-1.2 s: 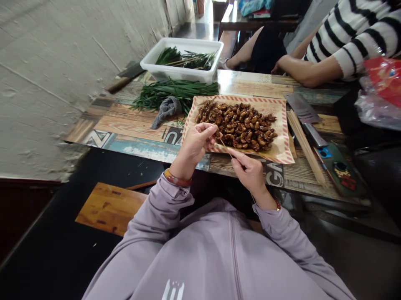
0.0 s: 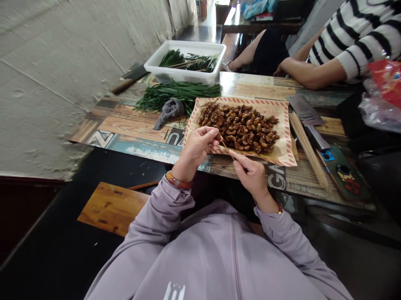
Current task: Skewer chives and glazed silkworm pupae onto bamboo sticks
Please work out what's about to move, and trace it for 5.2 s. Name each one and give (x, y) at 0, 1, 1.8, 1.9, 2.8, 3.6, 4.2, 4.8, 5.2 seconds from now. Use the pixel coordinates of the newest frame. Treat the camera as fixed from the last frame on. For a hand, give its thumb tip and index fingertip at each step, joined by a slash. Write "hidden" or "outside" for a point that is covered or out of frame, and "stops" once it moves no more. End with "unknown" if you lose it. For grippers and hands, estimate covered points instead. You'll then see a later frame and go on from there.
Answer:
glazed silkworm pupa: (217, 137) (220, 141) (226, 140) (226, 140) (231, 140) stops
left hand: (222, 130)/(217, 133) (223, 131)/(216, 134) (229, 135)/(223, 134) (228, 135)/(223, 134) (235, 138)/(230, 133) (233, 136)/(234, 135) stops

